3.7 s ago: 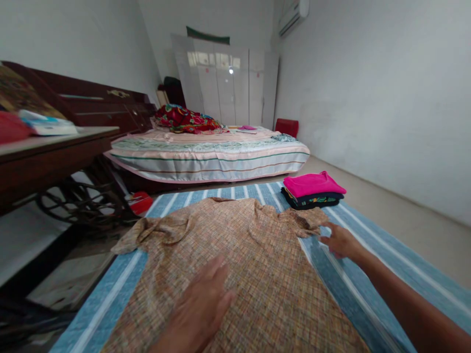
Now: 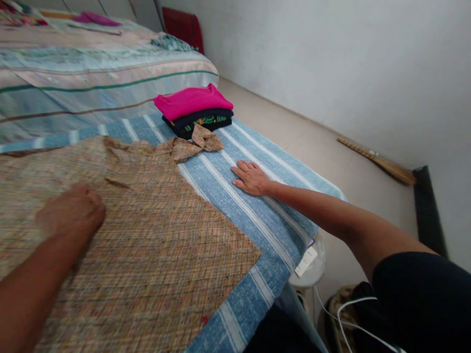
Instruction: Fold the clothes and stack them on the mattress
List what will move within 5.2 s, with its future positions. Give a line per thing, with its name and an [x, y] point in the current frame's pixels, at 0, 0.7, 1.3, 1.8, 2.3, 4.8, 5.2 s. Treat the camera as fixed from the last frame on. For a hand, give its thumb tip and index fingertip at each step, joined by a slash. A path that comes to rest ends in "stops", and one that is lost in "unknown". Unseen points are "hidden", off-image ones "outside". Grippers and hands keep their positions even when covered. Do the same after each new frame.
brown plaid long-sleeved shirt: [103, 235] [103, 235] [73, 245] [31, 240] [13, 240] [105, 232] [107, 231]
right hand: [233, 182]/[232, 170] [232, 187]/[231, 174] [204, 150]/[210, 155] [179, 159]/[180, 166] [171, 166]/[176, 173] [84, 147]/[98, 145] [90, 175]/[97, 173]

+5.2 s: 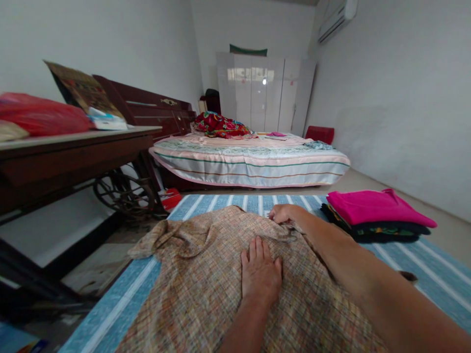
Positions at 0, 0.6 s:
right hand: [273, 226]/[275, 225] [275, 190]/[271, 186]

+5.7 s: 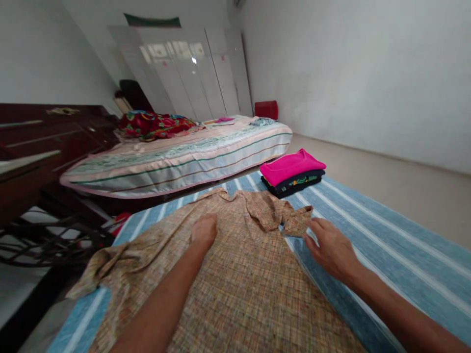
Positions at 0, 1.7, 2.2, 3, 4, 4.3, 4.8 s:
left hand: [211, 225]/[215, 222] [229, 208]/[230, 204] [230, 208]/[231, 205] [231, 209]/[233, 205] [233, 208]/[235, 203] stops
right hand: [306, 236]/[303, 230] [310, 198]/[314, 202] [241, 199]/[244, 197] unknown

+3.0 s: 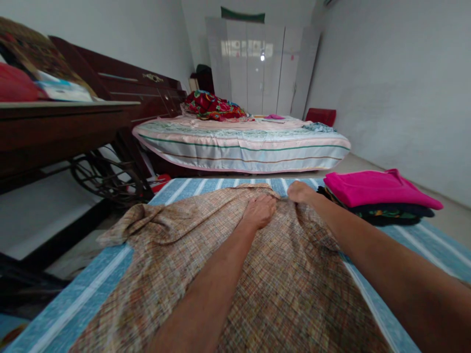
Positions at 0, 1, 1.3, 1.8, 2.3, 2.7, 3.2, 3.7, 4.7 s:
brown plaid long-sleeved shirt: hidden [241, 265] [240, 264] [238, 258] [238, 256] [237, 254] [236, 250] [241, 272] [241, 272]
left hand: [276, 208]/[277, 203] [279, 208]/[279, 202] [279, 207]/[278, 200] [279, 205]/[277, 199] [288, 201]/[282, 196] [288, 200]/[283, 196] [288, 199]/[286, 197] [296, 200]/[286, 195] [249, 248]/[249, 231]

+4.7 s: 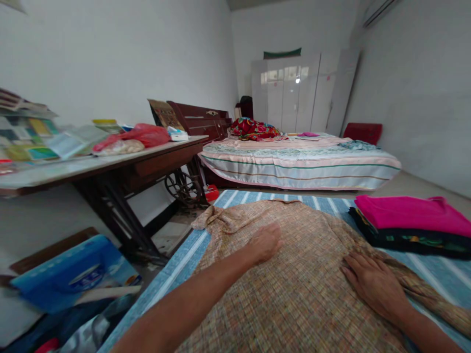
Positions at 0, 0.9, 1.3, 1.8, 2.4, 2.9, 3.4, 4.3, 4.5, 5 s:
brown plaid long-sleeved shirt: [287, 273] [287, 273] [281, 259] [278, 257] [279, 258] [279, 260] [279, 261] stops
left hand: [285, 244]/[284, 233] [261, 246]/[263, 251] [251, 203]/[249, 206] [255, 210]/[254, 215] [257, 205]/[256, 204] [253, 199]/[249, 200] [238, 204]/[237, 203] [235, 203]/[235, 205] [234, 205]/[231, 206] [225, 217]/[222, 213]
right hand: [345, 270]/[343, 262] [270, 232]/[272, 226] stops

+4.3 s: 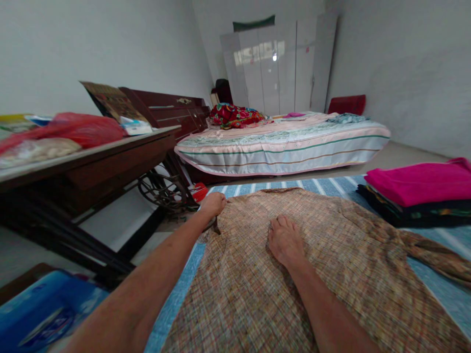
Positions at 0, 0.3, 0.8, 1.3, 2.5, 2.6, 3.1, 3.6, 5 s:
left hand: [225, 202]/[226, 204] [224, 204]/[221, 206] [216, 221]/[211, 217] [192, 222]/[189, 221] [212, 206]/[214, 205] [214, 204]/[215, 203] [215, 235]/[204, 250] [203, 239]/[200, 240] [236, 253]/[235, 237]

